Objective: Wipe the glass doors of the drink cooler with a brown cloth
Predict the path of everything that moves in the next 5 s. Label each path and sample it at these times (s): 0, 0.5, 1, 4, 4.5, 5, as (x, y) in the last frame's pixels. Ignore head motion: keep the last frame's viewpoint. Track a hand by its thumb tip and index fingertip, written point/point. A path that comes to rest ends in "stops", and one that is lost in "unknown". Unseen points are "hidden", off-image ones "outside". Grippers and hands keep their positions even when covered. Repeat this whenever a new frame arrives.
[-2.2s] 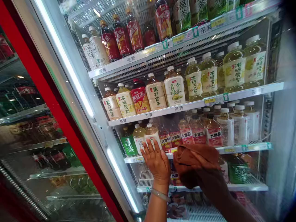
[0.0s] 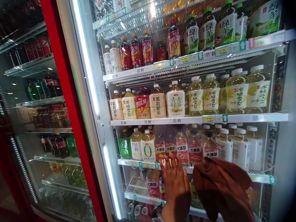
brown cloth: hidden (230, 179) (239, 178) hidden (228, 207) (211, 201)
left hand: (178, 171)/(177, 157) (185, 170)/(184, 155) (193, 171)/(193, 154) (211, 204)/(213, 185) (200, 204)/(200, 185) (175, 196)/(178, 179)

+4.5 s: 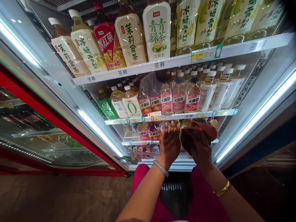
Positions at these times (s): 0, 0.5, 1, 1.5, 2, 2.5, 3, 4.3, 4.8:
brown cloth: (197, 134) (185, 134) (173, 133) (164, 136) (153, 137) (146, 137) (139, 140) (123, 131) (124, 129)
left hand: (176, 137)/(178, 125) (158, 137)/(159, 125) (146, 133)/(145, 123) (142, 135)/(139, 125) (131, 132)/(125, 123) (128, 133)/(123, 123) (122, 133)/(115, 124) (110, 134)/(104, 123) (107, 133)/(103, 124)
right hand: (191, 140)/(189, 131) (180, 139)/(177, 130) (170, 138)/(165, 131) (162, 141)/(156, 135) (152, 141)/(146, 137) (146, 142)/(140, 137) (139, 144)/(133, 140) (120, 139)/(114, 134) (121, 137)/(114, 131)

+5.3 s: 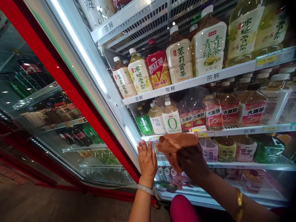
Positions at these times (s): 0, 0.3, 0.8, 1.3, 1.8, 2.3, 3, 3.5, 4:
brown cloth: (169, 139) (166, 134) (172, 119) (174, 107) (184, 87) (184, 90) (191, 102) (200, 93) (214, 86)
left hand: (151, 150)/(149, 142) (151, 138)/(148, 128) (151, 124)/(147, 111) (151, 115)/(145, 101) (158, 94)/(152, 73) (160, 95)/(154, 74) (159, 95)/(157, 74) (161, 95)/(162, 74) (173, 85)/(177, 55)

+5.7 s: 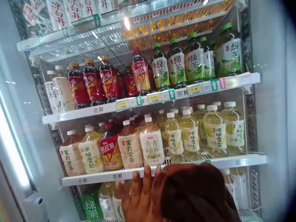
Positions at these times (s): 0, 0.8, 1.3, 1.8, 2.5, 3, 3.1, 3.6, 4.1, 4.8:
brown cloth: (197, 194) (252, 141) outside outside outside outside outside outside outside outside
left hand: (156, 190)/(160, 175) (218, 130)/(209, 96) (271, 87)/(271, 46) (285, 28)/(274, 2) outside outside outside outside outside outside
right hand: (181, 205)/(168, 206) (242, 152)/(231, 133) outside/(290, 71) unknown

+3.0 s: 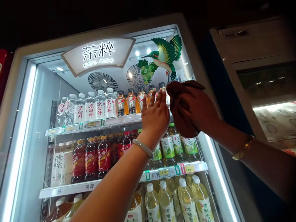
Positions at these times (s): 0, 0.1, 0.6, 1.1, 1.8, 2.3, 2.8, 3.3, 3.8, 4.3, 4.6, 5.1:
brown cloth: (185, 106) (186, 108) (173, 96) (166, 74) (149, 77) (136, 83) (127, 89) (118, 96) (110, 100) (105, 97) (110, 97) (94, 105)
left hand: (167, 109)/(167, 98) (167, 104)/(167, 90) (162, 84)/(162, 75) (155, 76)/(155, 66) (138, 76)/(142, 69) (122, 86)/(128, 79) (102, 94)/(108, 82) (94, 98)/(101, 88) (94, 98)/(100, 89) (96, 96)/(103, 92) (95, 97)/(103, 90) (88, 101)/(98, 95)
right hand: (176, 108)/(175, 103) (176, 104)/(176, 99) (167, 88)/(167, 85) (161, 74)/(163, 71) (144, 74)/(147, 71) (129, 82)/(133, 79) unknown

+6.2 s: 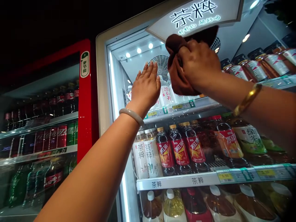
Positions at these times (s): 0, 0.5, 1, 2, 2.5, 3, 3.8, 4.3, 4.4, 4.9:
brown cloth: (187, 60) (166, 81) (150, 92) (135, 84) (137, 82) (113, 95) (113, 124) (113, 135) (114, 142) (115, 162)
left hand: (160, 77)/(162, 66) (146, 82)/(148, 72) (136, 89)/(139, 83) (125, 95)/(128, 87) (120, 98)/(120, 87) (113, 119)/(113, 104) (116, 162)/(107, 143) (120, 182)/(110, 160) (119, 189)/(109, 166) outside/(114, 203)
right hand: (175, 64)/(175, 60) (156, 80)/(158, 75) (140, 87)/(143, 83) (125, 92)/(129, 87) (126, 89)/(131, 84) (107, 98)/(110, 95) (104, 137)/(110, 131) (106, 148)/(113, 140) (106, 154)/(110, 146) (103, 185)/(111, 170)

